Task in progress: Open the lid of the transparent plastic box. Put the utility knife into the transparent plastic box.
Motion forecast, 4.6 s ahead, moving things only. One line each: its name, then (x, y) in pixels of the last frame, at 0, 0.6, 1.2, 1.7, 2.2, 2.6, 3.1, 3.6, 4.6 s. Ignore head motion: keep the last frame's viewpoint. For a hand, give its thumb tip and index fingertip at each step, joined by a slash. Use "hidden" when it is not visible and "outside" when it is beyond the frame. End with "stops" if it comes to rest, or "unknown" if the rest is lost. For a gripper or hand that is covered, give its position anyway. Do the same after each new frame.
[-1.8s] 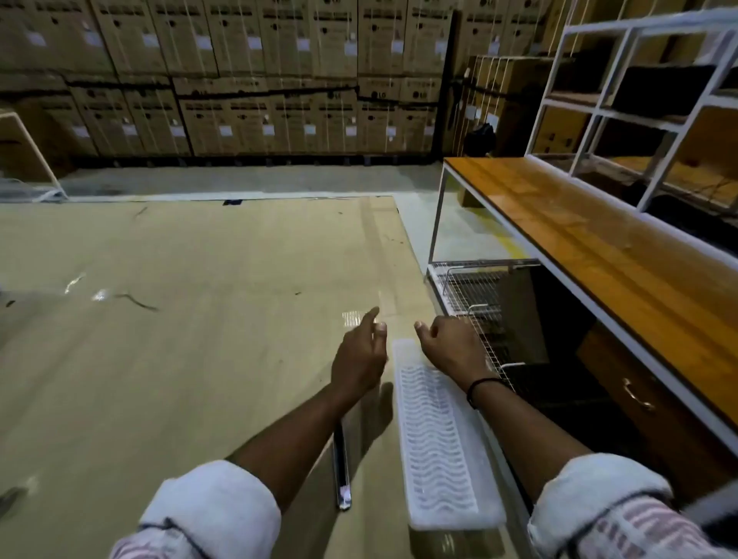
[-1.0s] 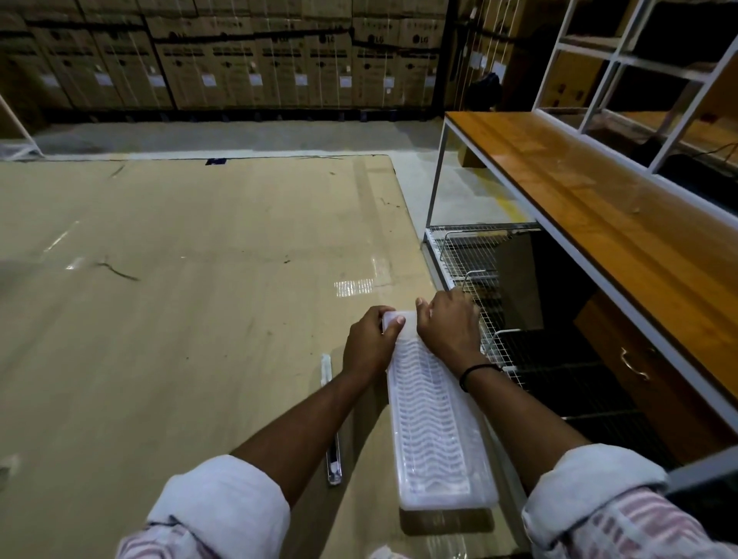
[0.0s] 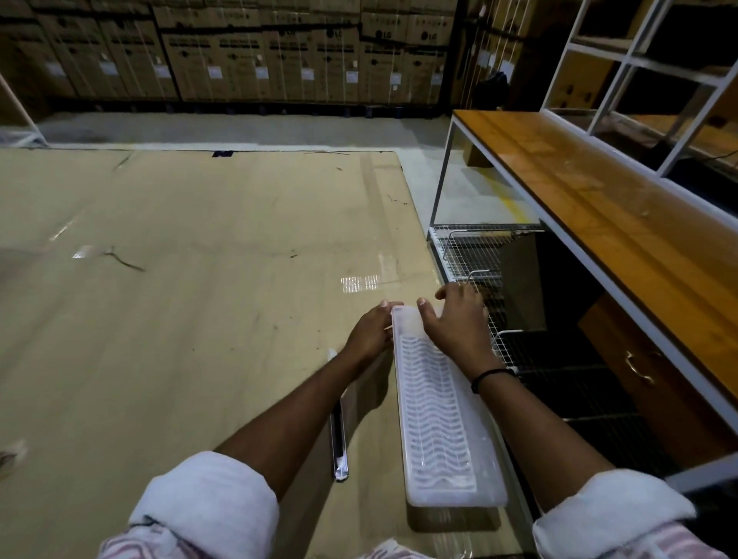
transparent plastic box with white wavy insert: (442, 409) (427, 429) (394, 433) (381, 419) (404, 408) (410, 407) (368, 415) (317, 416) (278, 429)
transparent plastic lid: (444, 399) (436, 399) (401, 399) (401, 396) (444, 379) (482, 397) (444, 416) (413, 410) (385, 413)
silver and black utility knife: (337, 420) (337, 420) (337, 420) (337, 420) (337, 420) (337, 420) (337, 420) (337, 420) (252, 408)
left hand: (386, 303)/(405, 312) (385, 325)/(404, 327) (375, 346)/(382, 321) (373, 346)/(384, 327) (365, 350)/(368, 346) (358, 350)/(348, 352) (352, 377)/(336, 370) (302, 380)/(296, 371) (275, 404)/(238, 405)
right hand: (421, 302)/(438, 300) (388, 362)/(431, 327) (366, 361)/(412, 329) (370, 352)/(412, 326) (419, 329)/(423, 314) (487, 352)/(473, 344) (427, 380)/(445, 338) (415, 380)/(442, 341) (323, 377)/(333, 353)

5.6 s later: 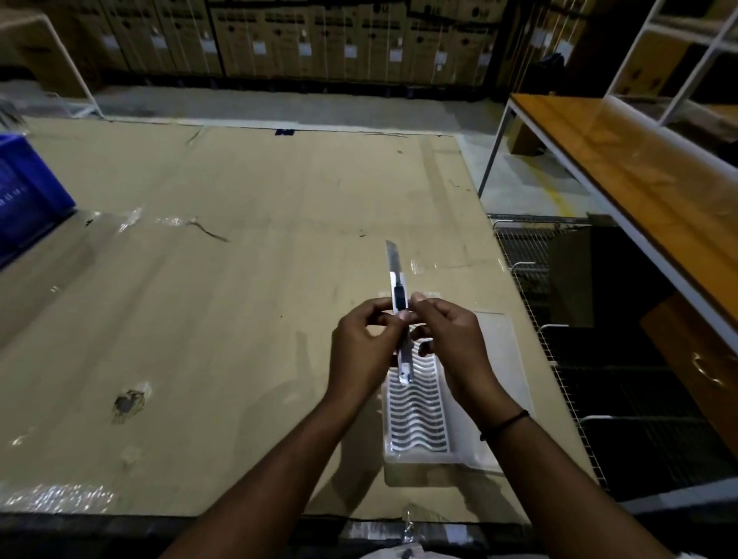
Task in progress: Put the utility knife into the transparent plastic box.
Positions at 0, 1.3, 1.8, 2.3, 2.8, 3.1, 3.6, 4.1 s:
silver and black utility knife: (400, 311) (433, 315) (429, 306) (425, 305) (426, 308) (425, 312) (414, 332) (405, 351)
left hand: (405, 311)/(402, 300) (448, 392)/(430, 297) (440, 374)/(425, 291) (437, 369)/(422, 288) (438, 370)/(424, 291) (435, 374)/(422, 300) (389, 348)/(375, 313) (387, 354)/(381, 321)
right hand: (417, 296)/(403, 306) (437, 299)/(430, 295) (431, 303)/(433, 273) (428, 315)/(432, 276) (428, 325)/(436, 277) (428, 330)/(435, 280) (409, 355)/(412, 307) (388, 366)/(397, 334)

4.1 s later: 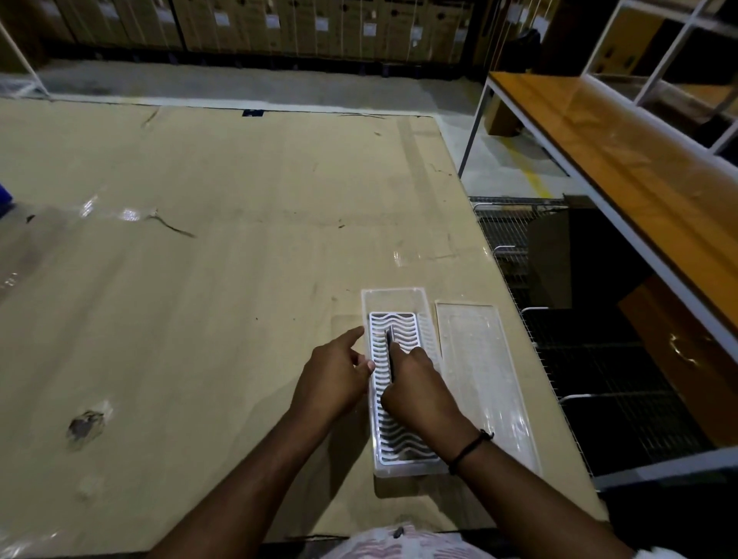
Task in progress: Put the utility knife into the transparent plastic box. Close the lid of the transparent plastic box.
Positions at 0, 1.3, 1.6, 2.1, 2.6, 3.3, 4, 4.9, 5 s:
transparent plastic box with white wavy insert: (385, 380) (385, 380) (385, 380) (385, 380) (408, 376) (406, 372) (393, 360) (388, 356) (388, 355)
transparent plastic lid: (484, 384) (479, 383) (471, 382) (421, 350) (414, 364) (406, 363) (394, 352) (389, 348) (388, 347)
left hand: (372, 359)/(365, 322) (369, 346)/(365, 327) (363, 346)/(359, 320) (366, 346)/(361, 319) (369, 341)/(367, 319) (376, 377)/(360, 357) (367, 412)/(361, 370) (366, 431)/(359, 380) (368, 430)/(358, 388)
right hand: (373, 372)/(381, 336) (454, 384)/(519, 370) (455, 383)/(509, 369) (398, 321)/(420, 341) (400, 360)/(415, 319) (426, 368)/(441, 333) (419, 392)/(426, 359) (422, 436)/(425, 361) (423, 431)/(425, 360)

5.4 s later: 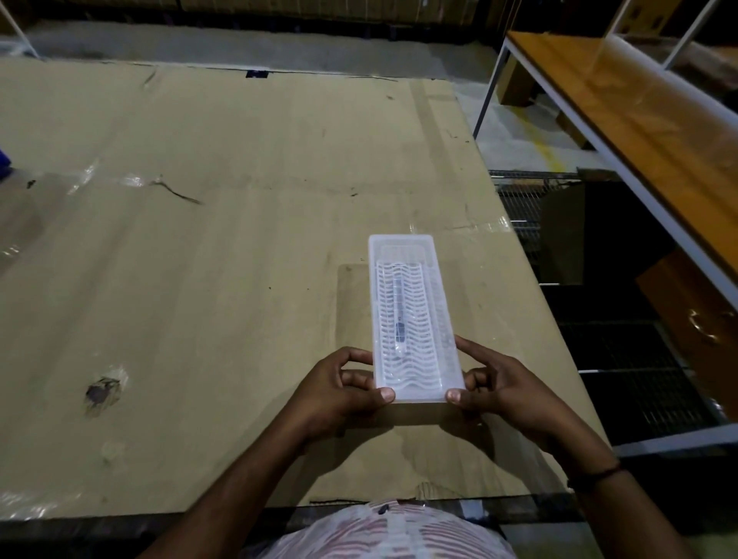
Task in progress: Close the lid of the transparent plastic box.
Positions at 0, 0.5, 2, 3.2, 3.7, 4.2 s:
left hand: (390, 397)/(376, 366) (371, 314)/(368, 322) (381, 319)/(379, 238) (382, 313)/(376, 267) (382, 310)/(373, 263) (382, 328)/(374, 275)
right hand: (449, 399)/(447, 334) (450, 320)/(444, 328) (445, 308)/(430, 238) (445, 306)/(436, 265) (435, 311)/(439, 269) (438, 332)/(437, 293)

